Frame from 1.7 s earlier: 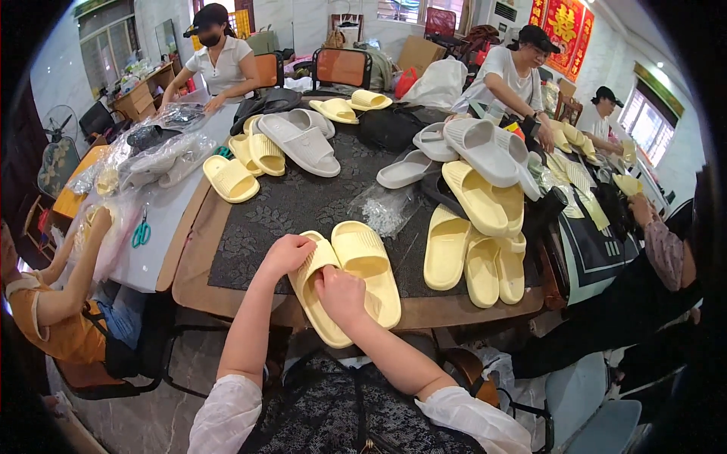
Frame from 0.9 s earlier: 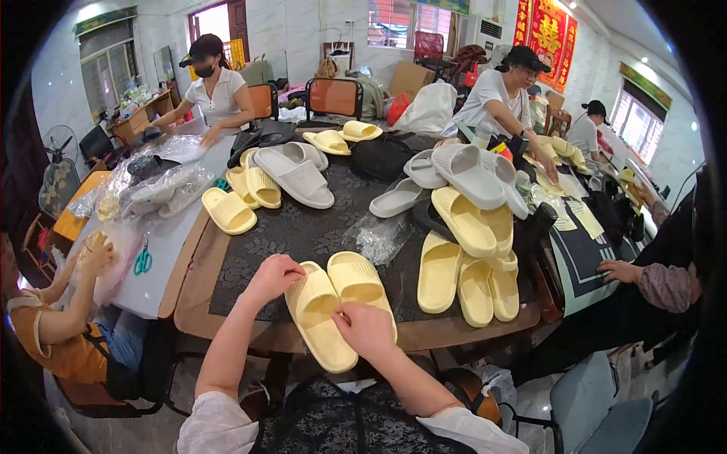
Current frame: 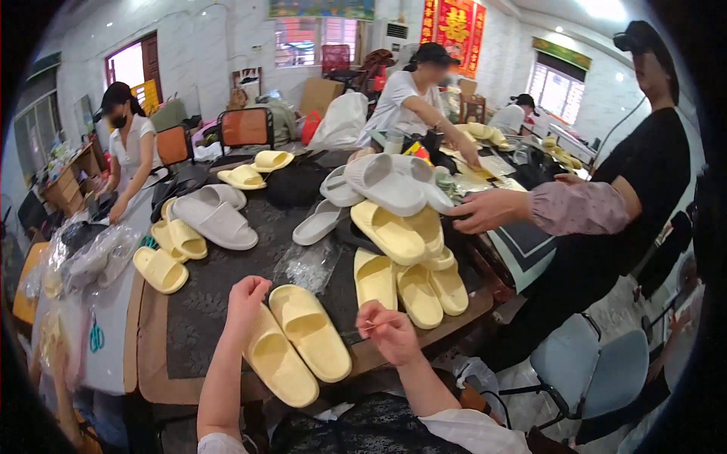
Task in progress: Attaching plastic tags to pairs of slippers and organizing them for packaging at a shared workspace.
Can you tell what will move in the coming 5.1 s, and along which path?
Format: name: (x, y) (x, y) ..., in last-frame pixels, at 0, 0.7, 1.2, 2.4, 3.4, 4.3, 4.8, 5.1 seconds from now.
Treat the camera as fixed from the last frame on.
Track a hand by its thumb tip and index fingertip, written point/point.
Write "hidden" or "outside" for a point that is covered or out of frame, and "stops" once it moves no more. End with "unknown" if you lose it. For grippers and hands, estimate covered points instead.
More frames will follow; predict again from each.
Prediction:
thin plastic loop tag: (366, 327) hidden hidden hidden (280, 275) (269, 282) (272, 288) (275, 286)
left hand: (266, 285)/(268, 287) (294, 304)/(293, 304) (303, 304)/(303, 304) (300, 301)/(300, 296) (273, 277)/(276, 271) (266, 285)/(267, 279) (269, 288)/(270, 282) (271, 289)/(273, 284)
right hand: (376, 324)/(368, 322) (296, 332)/(295, 339) (308, 332)/(303, 326) (323, 329)/(316, 307) (283, 284)/(284, 284) (278, 289)/(278, 286) stops

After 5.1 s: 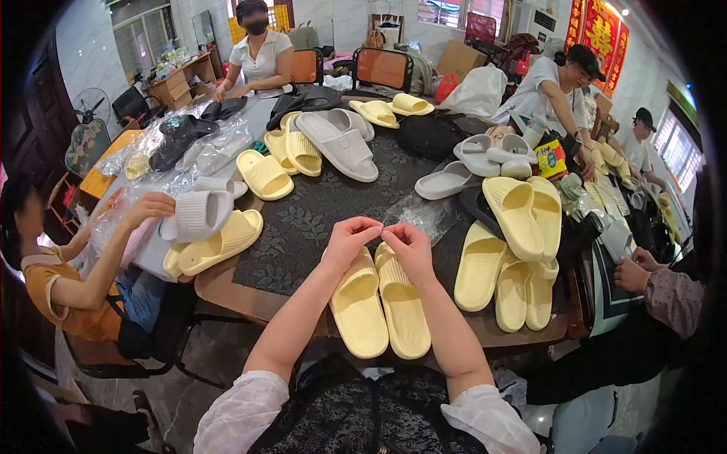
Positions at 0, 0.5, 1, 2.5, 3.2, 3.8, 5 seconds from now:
right hand: (385, 234)/(385, 233) (386, 236)/(388, 233) (393, 233)/(395, 233) (396, 230)/(397, 231) (398, 231)/(399, 232) (397, 233)/(399, 233) (402, 235)/(408, 231)

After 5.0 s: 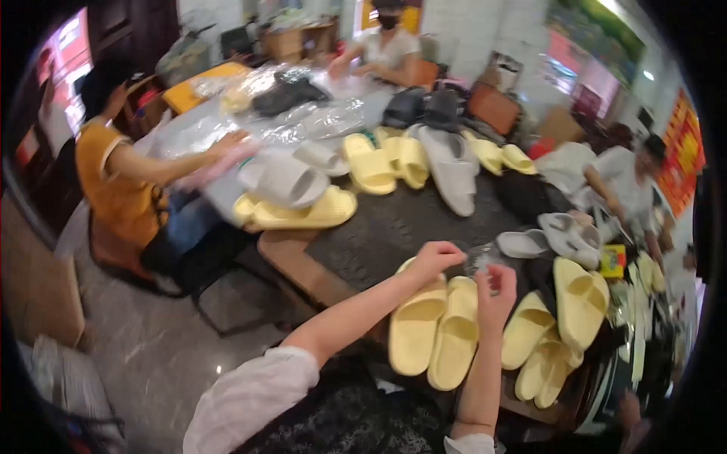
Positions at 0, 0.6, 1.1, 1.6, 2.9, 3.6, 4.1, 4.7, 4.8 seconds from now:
pair of yellow ribbed slippers: (435, 326) (436, 322) (438, 309) (506, 329) (561, 308) stops
pair of gray ribbed slippers: (290, 174) (290, 174) (321, 148) (472, 248) (439, 318) (437, 330) stops
thin plastic loop tag: (474, 257) (462, 252) (451, 247) hidden hidden hidden hidden hidden hidden
left hand: (467, 258)/(467, 260) (343, 182)/(320, 155) (313, 135)/(314, 140) (422, 241)/(439, 215) (410, 275)/(416, 260) (401, 311)/(408, 276) (455, 277)/(449, 272) (468, 275)/(468, 269) (465, 276)/(465, 272)
right hand: (483, 278)/(489, 277) (424, 325)/(447, 330) (441, 311)/(450, 321) (505, 340)/(511, 352) (473, 329)/(479, 300) (460, 281)/(460, 272) (485, 268)/(485, 270) stops

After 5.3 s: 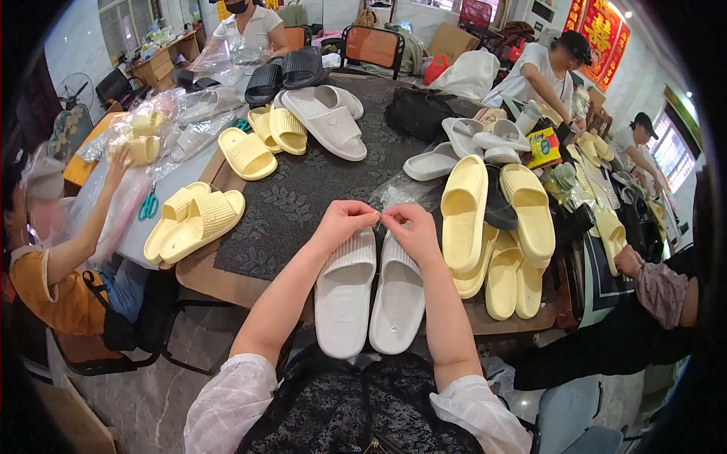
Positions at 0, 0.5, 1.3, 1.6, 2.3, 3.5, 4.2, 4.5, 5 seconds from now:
pair of gray ribbed slippers: (370, 288) (370, 292) (371, 288) (371, 288) (371, 291) (369, 288) (374, 285) (364, 289) (521, 189)
pair of yellow ribbed slippers with size sticker: (194, 224) (194, 224) (194, 224) (194, 224) (194, 224) (194, 224) (198, 218) (203, 229) (290, 273)
left hand: (374, 217)/(376, 216) (377, 217)/(379, 218) (375, 212)/(377, 212) (377, 213)/(378, 212) (378, 218)/(379, 220) (371, 207)/(374, 207) (189, 212)/(169, 187) (198, 221)/(193, 198) (289, 278)/(281, 245)
right hand: (387, 218)/(388, 213) (386, 219)/(388, 216) (389, 214)/(392, 212) (388, 214)/(390, 212) (385, 220)/(387, 218) (394, 212)/(397, 211) (362, 288)/(391, 279) (363, 282)/(386, 281) (534, 209)/(548, 202)

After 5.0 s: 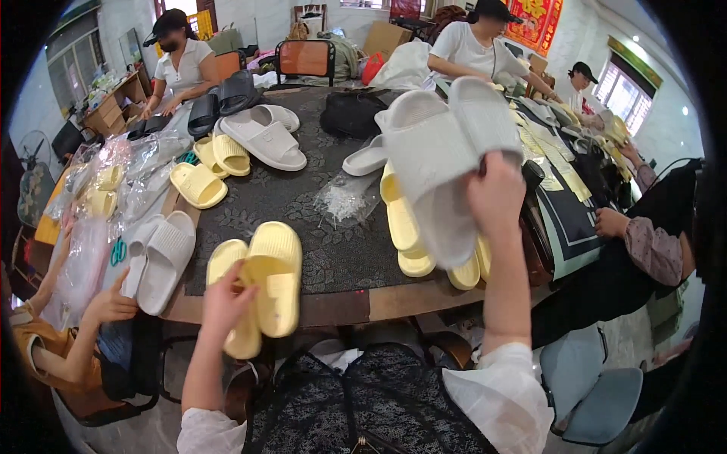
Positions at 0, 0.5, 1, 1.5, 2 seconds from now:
pair of yellow ribbed slippers with size sticker: (256, 286) (315, 283) (323, 285) stops
left hand: (254, 290)/(240, 261) (325, 310)/(310, 260) (310, 233)/(306, 230) (308, 222)/(308, 221) (309, 218)/(310, 215)
right hand: (470, 174)/(483, 164) (462, 135)/(482, 123) (319, 214)/(323, 211) (320, 218)/(323, 215) (317, 221)/(318, 219)

